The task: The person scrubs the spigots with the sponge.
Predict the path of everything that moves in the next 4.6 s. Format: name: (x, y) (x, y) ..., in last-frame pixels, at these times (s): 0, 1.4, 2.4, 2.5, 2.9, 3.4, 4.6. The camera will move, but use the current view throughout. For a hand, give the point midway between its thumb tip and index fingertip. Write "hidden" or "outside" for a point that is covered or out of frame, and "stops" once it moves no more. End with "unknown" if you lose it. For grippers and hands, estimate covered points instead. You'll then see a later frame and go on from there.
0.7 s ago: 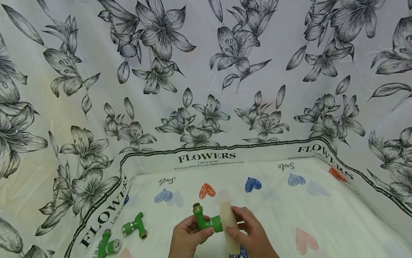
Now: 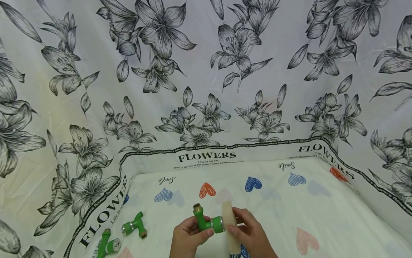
green spigot: (207, 223) (207, 222) (205, 223) (201, 221) (181, 208) (159, 213) (161, 215)
beige sponge: (230, 226) (229, 229) (227, 226) (223, 230) (228, 227) (239, 223) hidden
left hand: (208, 225) (208, 224) (204, 223) (200, 220) (175, 207) (151, 212) unknown
right hand: (223, 217) (223, 220) (220, 218) (218, 222) (221, 221) (233, 216) unknown

